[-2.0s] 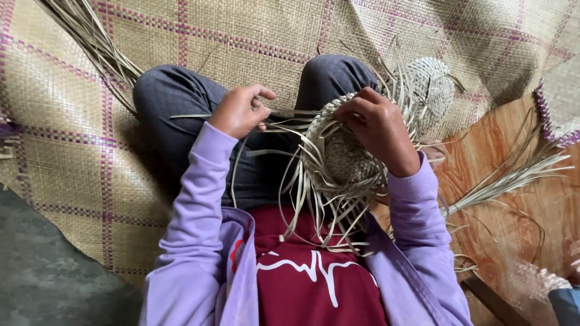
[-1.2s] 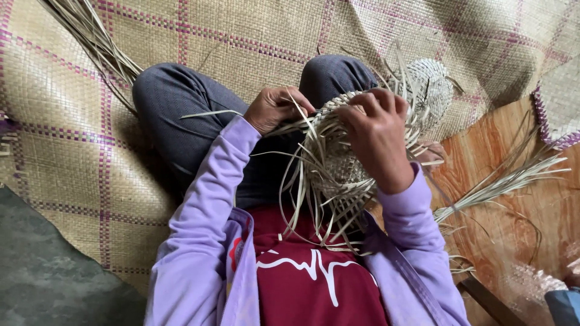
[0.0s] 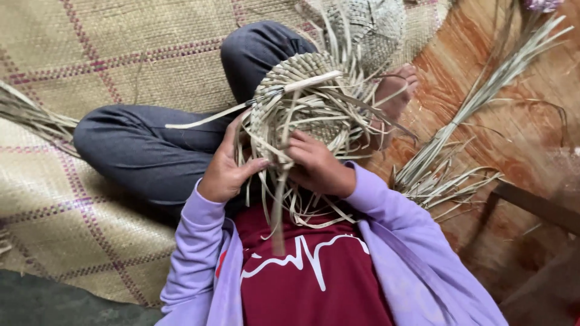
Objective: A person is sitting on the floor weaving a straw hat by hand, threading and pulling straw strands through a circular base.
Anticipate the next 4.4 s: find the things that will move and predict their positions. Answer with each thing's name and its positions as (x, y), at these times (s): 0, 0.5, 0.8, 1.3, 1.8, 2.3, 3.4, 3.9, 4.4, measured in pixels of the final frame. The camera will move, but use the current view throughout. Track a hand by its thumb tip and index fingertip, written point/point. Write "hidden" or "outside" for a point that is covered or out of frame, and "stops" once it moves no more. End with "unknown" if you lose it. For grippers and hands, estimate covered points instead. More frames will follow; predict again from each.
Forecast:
left hand: (267, 163)/(248, 112) (262, 159)/(242, 114) (258, 157)/(236, 114) (261, 161)/(240, 112) (270, 155)/(244, 112) (262, 154)/(238, 112) (257, 155)/(229, 120) (355, 191)/(340, 141) (331, 142)/(325, 102)
right hand: (278, 168)/(281, 162) (321, 163)/(325, 154) (355, 110)/(362, 110) (434, 90)/(451, 83) (279, 195)/(250, 158) (338, 153)/(331, 121) (294, 138)/(289, 113) (314, 140)/(313, 118) (380, 86)/(380, 54)

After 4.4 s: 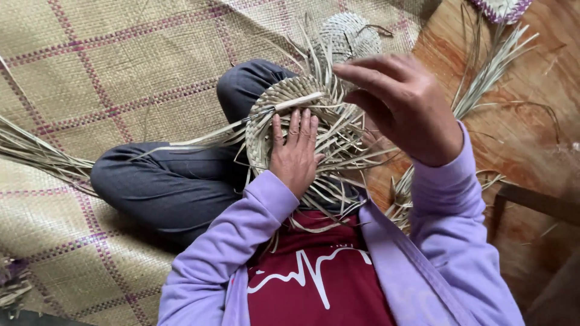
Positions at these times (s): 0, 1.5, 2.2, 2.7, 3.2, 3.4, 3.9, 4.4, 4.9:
partly woven straw hat with loose strands: (295, 129) (298, 127) (303, 146) (328, 153) (292, 137) stops
left hand: (324, 154)/(313, 117) (339, 154)/(330, 114) (319, 162)/(335, 130) (355, 179)/(348, 163) (214, 118)/(216, 109) (217, 126)/(216, 110) (250, 123)/(248, 111) (232, 119)/(230, 112) (248, 128)/(248, 127)
right hand: (345, 96)/(337, 68) (329, 127)/(324, 116) (263, 104)/(251, 96) (320, 117)/(315, 116) (270, 107)/(273, 104) (279, 106)/(276, 101) (279, 105)/(277, 102) (280, 109)/(275, 107) (281, 113)/(276, 110)

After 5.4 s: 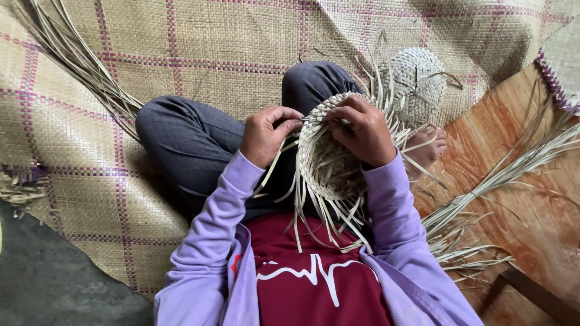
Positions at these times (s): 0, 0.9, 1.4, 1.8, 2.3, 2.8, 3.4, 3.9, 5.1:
weaving needle tool with pale handle: hidden hidden hidden hidden (362, 116) (361, 115) (370, 115) (373, 116) (377, 116)
left hand: (301, 122)/(301, 118) (309, 121)/(305, 112) (306, 125)/(305, 116) (305, 127)/(306, 118) (306, 124)/(306, 116) (313, 126)/(308, 117) (313, 131)/(304, 119) (311, 131)/(306, 123) (315, 125)/(310, 120)
right hand: (332, 120)/(329, 116) (333, 119)/(327, 115) (330, 117)/(326, 116) (335, 119)/(326, 118) (365, 116)/(351, 116) (373, 119)/(364, 118) (384, 119)/(375, 117) (383, 118)/(375, 117) (389, 116)/(380, 117)

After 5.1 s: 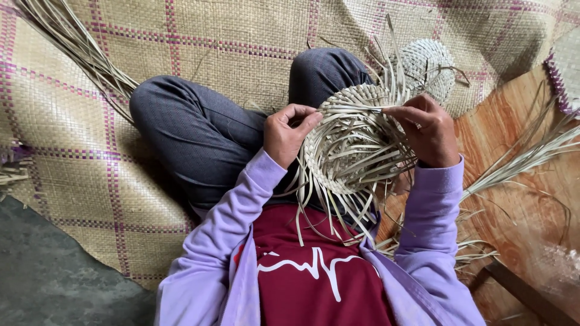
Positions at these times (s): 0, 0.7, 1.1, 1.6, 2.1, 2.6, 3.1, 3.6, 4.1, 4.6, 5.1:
weaving needle tool with pale handle: (384, 110) (401, 111) (431, 153) (380, 114) (369, 107) hidden hidden hidden hidden hidden hidden
left hand: (321, 116)/(316, 111) (318, 116)/(313, 115) (310, 115)/(313, 114) (318, 127)/(315, 112) (314, 122)/(313, 112) (316, 122)/(316, 112) (290, 105)/(294, 94) (308, 120)/(309, 122) (304, 135)/(301, 126) (302, 125)/(302, 121) (307, 126)/(305, 119)
right hand: (396, 112)/(388, 112) (409, 119)/(401, 114) (413, 154)/(410, 153) (360, 114)/(350, 115) (355, 105)/(345, 109) (347, 104)/(341, 108) (335, 109)/(337, 111) stops

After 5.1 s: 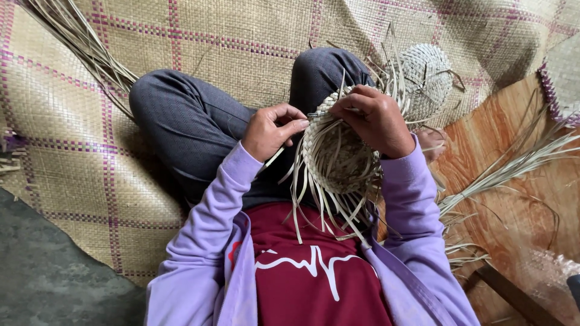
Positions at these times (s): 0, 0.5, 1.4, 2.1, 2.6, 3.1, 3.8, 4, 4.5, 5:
weaving needle tool with pale handle: hidden hidden hidden (386, 115) (398, 116) (421, 120) (413, 137) (353, 118) (354, 114) (381, 126)
right hand: (337, 111)/(335, 110) (336, 113)/(336, 111) (333, 118)/(334, 121) (365, 117)/(347, 116) (383, 117)/(365, 115) (407, 116)/(388, 115) (394, 130)/(394, 125) (333, 116)/(336, 113) (331, 116)/(338, 112) (353, 120)/(346, 108)

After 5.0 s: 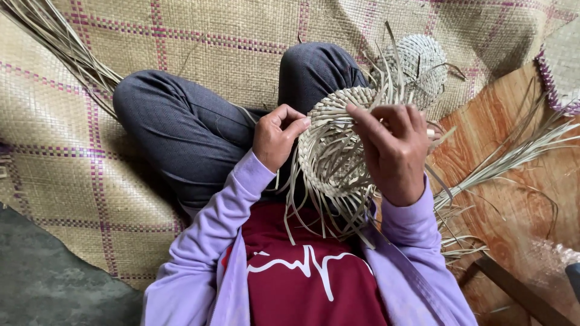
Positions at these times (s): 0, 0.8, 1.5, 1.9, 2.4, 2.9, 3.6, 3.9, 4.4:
weaving needle tool with pale handle: (385, 127) (373, 117) (366, 109) hidden hidden hidden hidden hidden hidden
left hand: (309, 120)/(306, 119) (311, 132)/(310, 115) (314, 134)/(313, 117) (316, 133)/(315, 115) (306, 116)/(304, 108) (292, 115)/(293, 104) (223, 63)/(223, 57) (163, 35)/(165, 23) (296, 115)/(295, 113)
right hand: (356, 121)/(349, 108) (345, 117)/(342, 121) (348, 117)/(337, 118) (340, 113)/(335, 117) (330, 118)/(331, 113) (331, 114)/(333, 109) stops

